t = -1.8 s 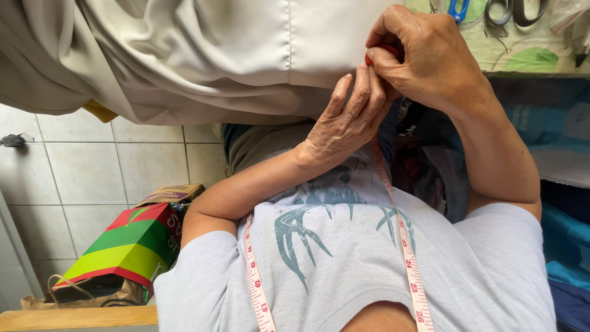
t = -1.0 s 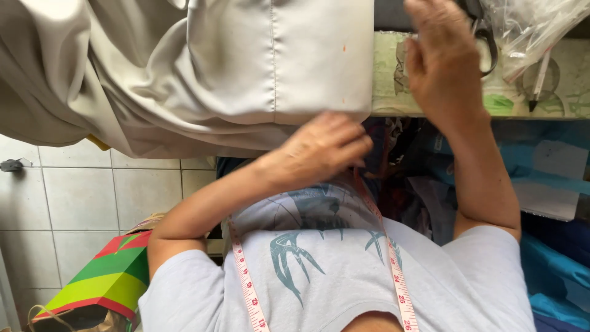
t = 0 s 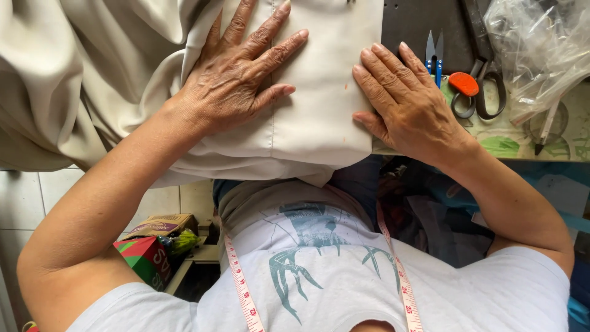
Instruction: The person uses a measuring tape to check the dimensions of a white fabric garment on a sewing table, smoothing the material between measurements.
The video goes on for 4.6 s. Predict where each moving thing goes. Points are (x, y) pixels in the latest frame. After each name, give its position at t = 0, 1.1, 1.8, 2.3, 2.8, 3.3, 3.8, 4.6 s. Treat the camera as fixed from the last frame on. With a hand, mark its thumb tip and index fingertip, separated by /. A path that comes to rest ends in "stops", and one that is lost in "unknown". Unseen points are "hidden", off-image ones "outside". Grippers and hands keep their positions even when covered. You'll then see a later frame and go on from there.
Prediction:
white fabric garment: (226, 134) (226, 86) (224, 84) (230, 110) (226, 113) (228, 94) (236, 128) (177, 123)
right hand: (352, 112)/(357, 68) (357, 45)/outside (367, 14)/outside (353, 93)/(355, 56) (353, 90)/(359, 54) (358, 57)/(366, 22) (376, 55)/(365, 20) (353, 195)/(351, 172)

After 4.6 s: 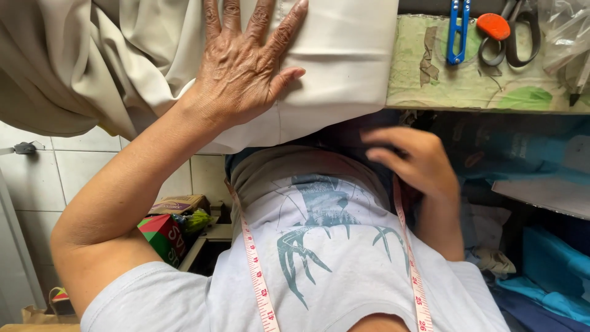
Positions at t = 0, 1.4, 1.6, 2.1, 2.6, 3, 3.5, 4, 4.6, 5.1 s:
white fabric garment: (189, 69) (211, 50) (205, 55) (205, 55) (205, 55) (223, 46) (224, 48) (232, 34) (238, 30) (239, 31)
pink measuring tape: (411, 263) (404, 238) (414, 266) (418, 133) (389, 139) (437, 129) (438, 133) (428, 125) (428, 118) (427, 119)
left hand: (307, 67)/(305, 2) (349, 120)/(341, 43) (407, 205)/(429, 141) (308, 112)/(291, 122) (379, 84)/(357, 85) (346, 14)/(350, 7) (416, 70)/(391, 10) (409, 57)/(387, 17) (416, 65)/(386, 5) (417, 64)/(390, 4)
right hand: (370, 156)/(367, 133) (399, 173)/(394, 164) (383, 195)/(374, 187) (490, 143)/(496, 140) (402, 107)/(399, 91) (428, 5)/(426, 9) outside outside outside outside

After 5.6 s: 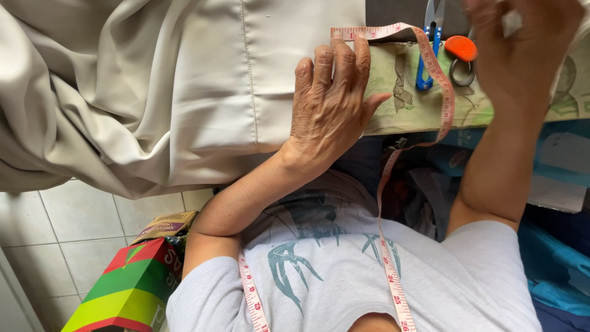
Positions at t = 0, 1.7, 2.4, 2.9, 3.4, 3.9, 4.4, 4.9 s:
white fabric garment: (203, 92) (160, 114) (173, 118) (188, 129) (191, 132) stops
pink measuring tape: (433, 141) (374, 172) (382, 170) (381, 188) (356, 180) (349, 178) stops
orange tailor's chalk: (461, 48) hidden (418, 47) (412, 70) (405, 96) (398, 125) (403, 127) (404, 125)
left hand: (392, 91)/(359, 38) (394, 95)/(354, 37) (399, 97)/(354, 34) (379, 159)/(355, 103) (358, 152)/(346, 120) (354, 146)/(346, 119) (360, 146)/(350, 117) (358, 143)/(354, 114)

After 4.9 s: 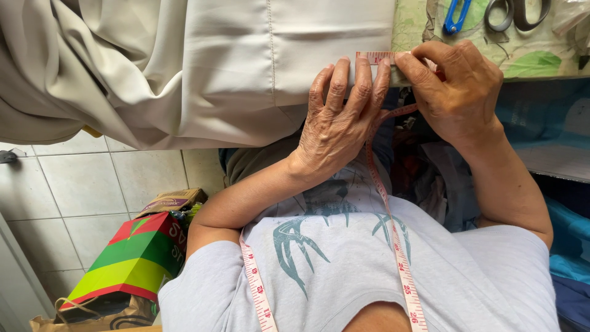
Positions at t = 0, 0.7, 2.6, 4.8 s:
white fabric garment: (212, 70) (207, 69) (181, 32) hidden
pink measuring tape: (371, 138) (372, 157) (369, 210) (369, 210)
orange tailor's chalk: (440, 73) (399, 29) outside hidden
left hand: (385, 97)/(384, 62) (371, 98)/(386, 64) (324, 17)/outside unknown
right hand: (416, 51)/(397, 56) (397, 29)/(390, 19) outside unknown

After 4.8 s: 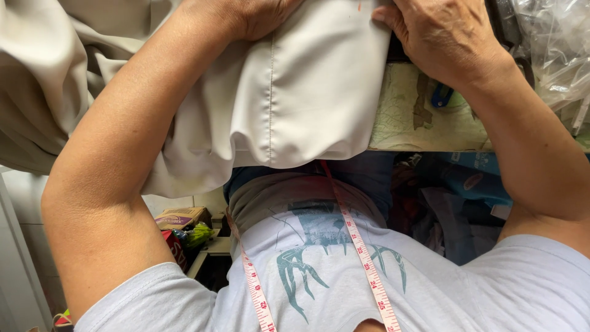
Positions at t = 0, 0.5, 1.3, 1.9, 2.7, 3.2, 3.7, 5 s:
white fabric garment: hidden hidden (217, 123) (213, 120) (197, 116) (205, 110) (194, 115) (194, 115)
pink measuring tape: (356, 240) (356, 240) (356, 240) (356, 240) (356, 240) (356, 240) (368, 259) (413, 166)

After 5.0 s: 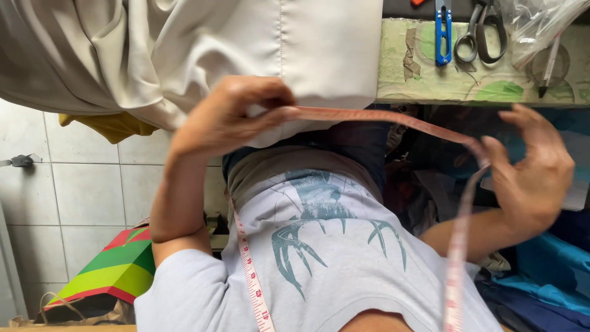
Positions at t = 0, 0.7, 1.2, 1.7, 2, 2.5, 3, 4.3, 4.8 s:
white fabric garment: (207, 60) (221, 63) (223, 69) (230, 64) (231, 65) (232, 66) (234, 65) (224, 64) (225, 63)
pink measuring tape: (410, 122) (429, 107) (413, 109) (411, 107) (409, 105) (404, 108) stops
orange tailor's chalk: (418, 2) (418, 2) (418, 2) (418, 2) (418, 2) (418, 2) hidden hidden outside
left hand: (298, 117)/(296, 114) (331, 20)/(342, 16) (381, 54)/(377, 11) (376, 41)/(372, 13) (384, 42)/(374, 0) (380, 50)/(376, 2) (386, 51)/outside (394, 47)/(380, 1) (390, 46)/(376, 9)
right hand: (490, 140)/(498, 119) (396, 20)/(393, 22) outside outside outside outside outside unknown

